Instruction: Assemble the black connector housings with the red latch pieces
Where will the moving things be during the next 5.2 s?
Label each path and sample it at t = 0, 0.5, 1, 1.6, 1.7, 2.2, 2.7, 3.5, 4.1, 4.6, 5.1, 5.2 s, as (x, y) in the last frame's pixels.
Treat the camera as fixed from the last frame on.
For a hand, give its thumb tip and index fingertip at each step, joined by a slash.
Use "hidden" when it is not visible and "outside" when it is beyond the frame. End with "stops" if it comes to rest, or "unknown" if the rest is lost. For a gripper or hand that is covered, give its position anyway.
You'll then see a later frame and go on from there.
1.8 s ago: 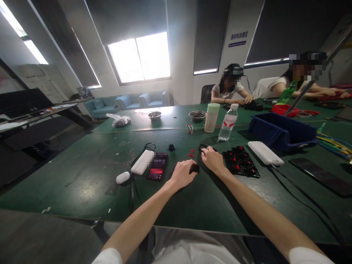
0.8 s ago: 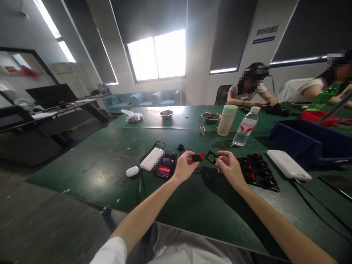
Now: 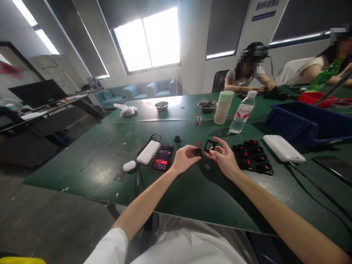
black connector housing: (197, 152) (203, 157) (202, 155) (200, 154) (201, 153) (201, 153) (201, 153) (202, 152) (205, 155) stops
black square connector frame: (211, 146) (206, 146) (206, 148) (208, 148) (206, 151) (204, 153) (204, 153) (204, 152) (206, 155) stops
left hand: (200, 157)/(198, 150) (206, 163)/(205, 153) (204, 161)/(203, 151) (203, 160)/(201, 151) (203, 160)/(201, 152) (204, 161)/(202, 151) (206, 162)/(202, 151) (202, 152)/(202, 150) (205, 155)/(205, 152) stops
right hand: (209, 151)/(212, 140) (208, 147)/(208, 150) (208, 155)/(205, 144) (209, 153)/(210, 144) (207, 156)/(206, 147) (205, 158)/(203, 149) (205, 158)/(203, 148) (208, 152)/(204, 145) (210, 151)/(201, 150) (210, 153)/(201, 152) stops

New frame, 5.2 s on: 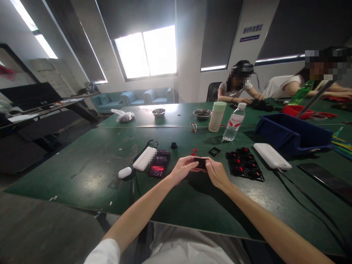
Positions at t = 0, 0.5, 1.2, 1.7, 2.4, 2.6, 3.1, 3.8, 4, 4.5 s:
left hand: (201, 163)/(201, 160) (201, 162)/(201, 159) (198, 157)/(198, 160) (200, 159)/(199, 159) (198, 156)/(196, 163) (198, 156)/(196, 164) (198, 159)/(197, 163) (196, 158)/(195, 161) stops

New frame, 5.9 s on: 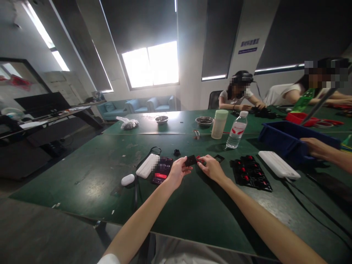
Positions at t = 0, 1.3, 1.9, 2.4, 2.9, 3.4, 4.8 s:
black connector housing: (190, 161) (196, 165) stops
black square connector frame: (191, 161) (197, 165) (196, 164) stops
small red latch piece: (199, 158) (203, 162) (199, 165) (198, 167) (198, 167) (198, 167) (198, 164)
left hand: (187, 157)/(188, 160) (195, 160)/(194, 163) (195, 160)/(194, 162) (195, 160)/(193, 162) (197, 161)/(194, 163) (199, 162)/(195, 163) (200, 164)/(197, 161)
right hand: (198, 163)/(197, 161) (205, 162)/(203, 161) (200, 167)/(199, 166) (199, 169)/(198, 169) (200, 169)/(198, 170) (200, 169)/(198, 170) (199, 169)/(198, 157)

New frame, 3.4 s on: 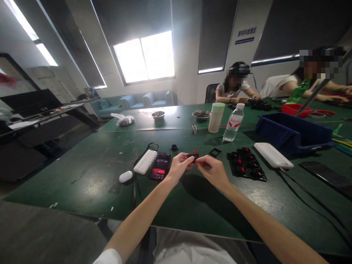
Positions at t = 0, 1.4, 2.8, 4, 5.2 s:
black connector housing: (194, 157) (194, 156) (194, 158) (195, 158) (209, 147)
black square connector frame: (195, 157) (195, 156) (195, 158) (196, 158) (211, 147)
right hand: (197, 163)/(195, 163) (196, 163)/(195, 151) (198, 164)/(193, 153) (198, 163)/(194, 154) (212, 148)/(210, 144)

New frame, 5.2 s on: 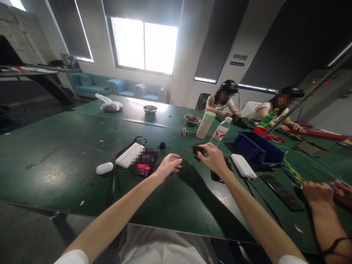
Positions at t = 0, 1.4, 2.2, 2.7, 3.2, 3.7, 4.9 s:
black connector housing: (198, 150) (215, 151) (212, 155) stops
black square connector frame: (199, 150) (215, 153) (212, 156) stops
black connector housing: (162, 145) (162, 145) (162, 145) (163, 144) (183, 153) (183, 163) (176, 156)
black square connector frame: (200, 156) (200, 156) (200, 156) (200, 156) (200, 156) (200, 156) (191, 163)
left hand: (182, 159)/(180, 158) (185, 163)/(182, 161) (183, 165)/(183, 163) (183, 165)/(183, 164) (181, 164)/(178, 152) (182, 167)/(183, 162) (177, 160)/(176, 156)
right hand: (199, 152)/(198, 147) (212, 151)/(214, 150) (166, 147)/(163, 138) (164, 147)/(160, 142) (180, 155)/(181, 146) (181, 163)/(182, 158) (195, 165)/(188, 155)

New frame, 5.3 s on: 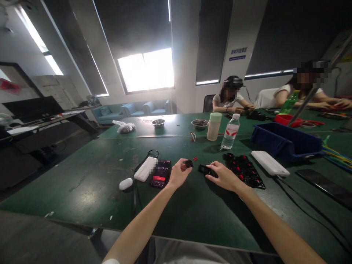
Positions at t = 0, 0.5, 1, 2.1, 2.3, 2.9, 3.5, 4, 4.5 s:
black connector housing: (189, 164) (191, 166) (194, 168) stops
black square connector frame: (205, 170) (204, 164) (200, 169) (201, 171) (200, 169) (198, 168) stops
left hand: (191, 168)/(190, 163) (190, 171)/(193, 164) (192, 174)/(197, 168) (195, 176)/(198, 169) (195, 171)/(199, 167) (193, 166)/(195, 162) (192, 167)/(195, 165) stops
right hand: (207, 174)/(205, 167) (207, 170)/(205, 163) (202, 174)/(197, 166) (202, 174)/(196, 166) (203, 174)/(196, 165) (201, 168)/(197, 166) (200, 169)/(198, 166) stops

